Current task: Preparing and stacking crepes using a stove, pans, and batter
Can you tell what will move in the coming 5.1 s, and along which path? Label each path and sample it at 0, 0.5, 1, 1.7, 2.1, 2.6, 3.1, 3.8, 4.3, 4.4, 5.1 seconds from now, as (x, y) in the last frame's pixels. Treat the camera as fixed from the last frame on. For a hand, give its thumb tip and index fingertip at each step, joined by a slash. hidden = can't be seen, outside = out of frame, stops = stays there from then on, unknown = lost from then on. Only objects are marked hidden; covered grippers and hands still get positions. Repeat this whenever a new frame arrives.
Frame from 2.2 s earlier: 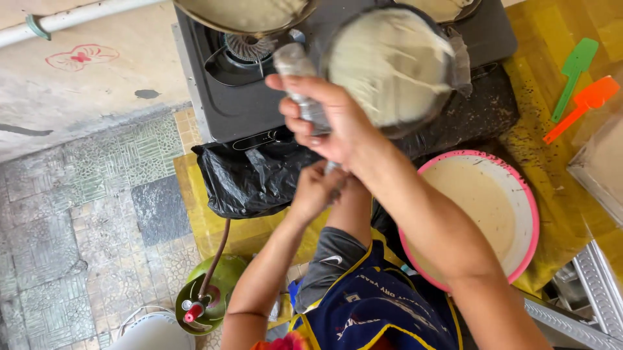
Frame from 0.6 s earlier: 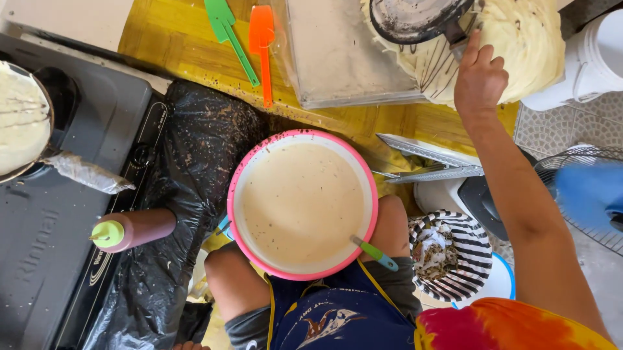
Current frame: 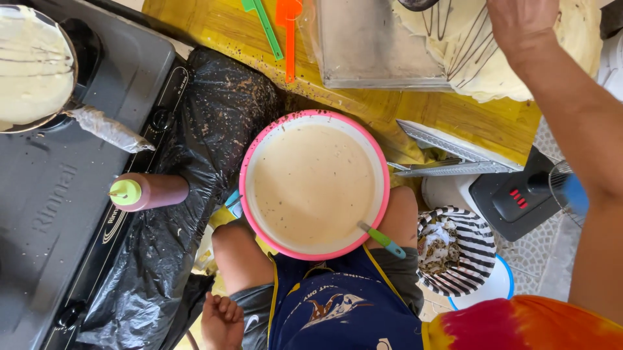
black crepe pan with wrapped handle: (419, 4) (315, 10) (12, 291) (294, 226) (310, 235) (46, 316) (175, 254) (284, 207) (286, 201) (277, 197) (277, 169)
chocolate squeeze bottle with green cap: (149, 192) (149, 192) (149, 192) (332, 234) (395, 262) (221, 193) (151, 200) stops
ladle with green handle: (375, 235) (375, 235) (375, 235) (375, 235) (375, 235) (375, 235) (388, 220) (410, 196) (357, 206) (350, 201) (349, 213)
left hand: (209, 293)/(217, 303) (306, 214)/(294, 190) (167, 342)/(165, 339) (284, 298)/(283, 293) (300, 302)/(295, 308) outside outside (263, 274)/(246, 283) (265, 253)/(266, 266) (261, 250)/(264, 263) (287, 247)/(298, 252)
right hand: (520, 22)/(499, 12) (357, 109)/(359, 91) (171, 230)/(176, 184) (325, 268)/(324, 219) (364, 282)/(374, 234) (208, 215)/(218, 169) (280, 238)/(280, 207) (445, 216)/(446, 215) (410, 248)/(397, 230) (404, 242)/(389, 226) (407, 260)/(390, 247)

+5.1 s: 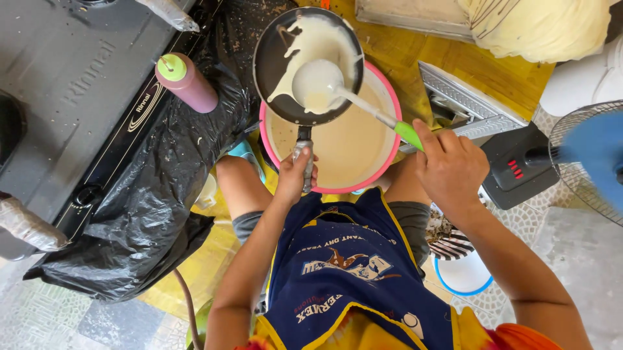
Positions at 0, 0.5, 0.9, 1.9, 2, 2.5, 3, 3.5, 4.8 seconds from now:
black crepe pan with wrapped handle: (308, 66) (348, 125) (355, 115) (342, 123) (342, 120) (318, 113) outside outside outside
black crepe pan with wrapped handle: (170, 14) (170, 14) (170, 14) (170, 14) (170, 14) (170, 14) outside outside outside
ladle with green handle: (373, 111) (384, 115) (398, 114) (375, 173) (371, 172) (380, 179) stops
left hand: (306, 148)/(314, 159) (324, 164)/(317, 180) (323, 179)/(320, 190) (296, 178)/(280, 177) (297, 178)/(281, 176) (304, 175)/(301, 187) (201, 3)/(213, 20) outside (318, 105)/(328, 107)
right hand: (428, 142)/(415, 123) (418, 148)/(420, 128) (440, 152)/(442, 132) (385, 174)/(387, 173) (383, 185)/(385, 181) (259, 50)/(265, 44) outside (435, 48)/(414, 47) outside

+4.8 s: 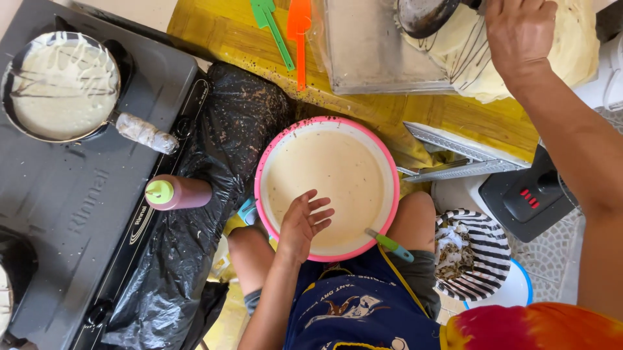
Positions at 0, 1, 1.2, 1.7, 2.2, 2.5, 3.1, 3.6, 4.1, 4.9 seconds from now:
black crepe pan with wrapped handle: (428, 14) outside outside outside outside outside outside outside outside (33, 129)
thin crepe with chocolate lines: hidden (423, 10) (423, 10) (423, 10) (421, 17) (421, 13) outside (411, 13) outside (429, 10)
left hand: (303, 197)/(315, 192) (366, 109)/(348, 95) (389, 71)/(376, 67) outside outside outside outside outside outside (204, 237)/(219, 235)
right hand: (521, 18)/(508, 6) (370, 75)/(376, 64) (388, 41)/(363, 73) outside outside outside (480, 23)/(475, 24) outside outside (311, 182)/(302, 149)

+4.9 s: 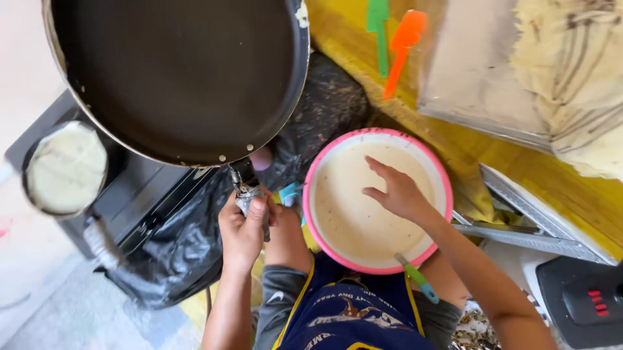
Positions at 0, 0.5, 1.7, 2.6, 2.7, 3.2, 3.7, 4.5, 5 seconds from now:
black crepe pan with wrapped handle: (177, 63) (144, 175) (337, 199) (124, 159) (96, 178) (179, 143) (306, 118) (543, 331) (557, 334)
chocolate squeeze bottle with green cap: (261, 158) (277, 149) (416, 256) (281, 148) (253, 140) (251, 139) stops
green spatula: (379, 29) (379, 29) (379, 29) (379, 29) (379, 29) (379, 29) (385, 60) outside outside
left hand: (263, 197)/(273, 201) (196, 277)/(208, 287) (306, 267)/(304, 284) (217, 260)/(220, 270) (194, 269)/(203, 272) (239, 249)/(251, 245) (305, 220)/(298, 239) (470, 349)/outside outside
right hand: (363, 190)/(367, 156) (248, 160)/(275, 130) (357, 249)/(394, 215) (259, 163)/(278, 123) (240, 161)/(258, 123) (386, 64)/(395, 45) (410, 112)/(407, 103) outside outside

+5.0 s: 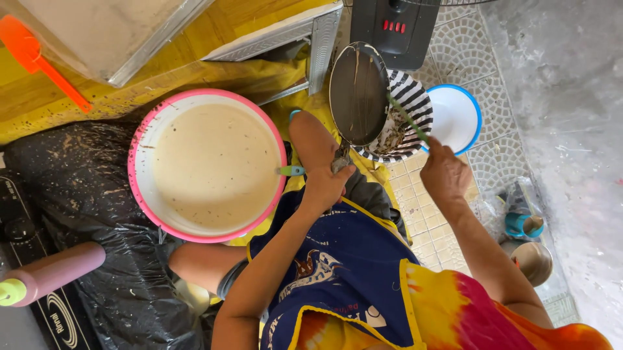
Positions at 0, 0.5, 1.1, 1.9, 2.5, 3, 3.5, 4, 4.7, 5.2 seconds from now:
black crepe pan with wrapped handle: (358, 94) (370, 96) (344, 106) (73, 286) (150, 248) (150, 240) (113, 248) (95, 221) (179, 205) (150, 223)
ladle with green handle: (288, 171) (288, 171) (288, 171) (288, 171) (261, 130) (248, 153) (182, 153) (202, 181) (233, 124) (270, 127)
green spatula: (409, 120) (426, 102) (431, 90) (9, 97) stops
left hand: (355, 168)/(347, 195) (359, 172)/(350, 199) (319, 191)/(337, 206) (205, 290)/(212, 298) (214, 275)/(214, 290) (199, 256)/(213, 268) (184, 261)/(206, 264) (198, 237)/(216, 238) (242, 242)/(249, 250) (213, 260)/(201, 274)
right hand: (430, 152)/(425, 140) (430, 145)/(431, 131) (418, 132)/(421, 122) (183, 165)/(170, 149) (281, 128)/(281, 126) (279, 154)/(265, 139) (234, 157)/(201, 158) (244, 184)/(218, 184) (281, 152)/(263, 138) (295, 145)/(289, 130)

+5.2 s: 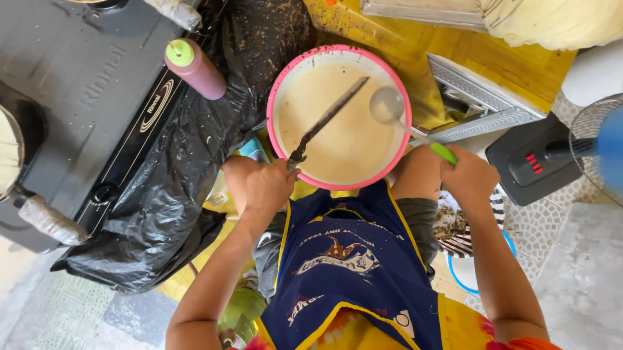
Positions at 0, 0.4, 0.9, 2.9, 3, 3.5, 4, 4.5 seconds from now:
black crepe pan with wrapped handle: (8, 154) (8, 154) (8, 154) outside outside (121, 109) (120, 171) (351, 130)
black crepe pan with wrapped handle: (336, 107) (340, 126) (337, 114) hidden hidden outside stops
chocolate squeeze bottle with green cap: (196, 69) (196, 69) (196, 69) (196, 69) (196, 69) (204, 74) (212, 79) (386, 129)
ladle with green handle: (417, 134) (384, 162) (369, 179) (390, 177) stops
thin crepe with chocolate lines: (7, 154) (7, 154) (7, 154) outside outside outside hidden hidden
left hand: (300, 175)/(281, 175) (280, 179)/(284, 182) (306, 178)/(293, 181) (171, 209)/(196, 212) (201, 179)/(228, 185) (268, 190)/(248, 166) (188, 250)/(198, 260) (325, 203)/(322, 211)
right hand: (441, 163)/(443, 150) (401, 173)/(406, 172) (368, 191)/(375, 177) (545, 15)/outside (542, 7)/outside (247, 170)/(253, 186) (197, 98)/(203, 54) (370, 164)/(384, 124)

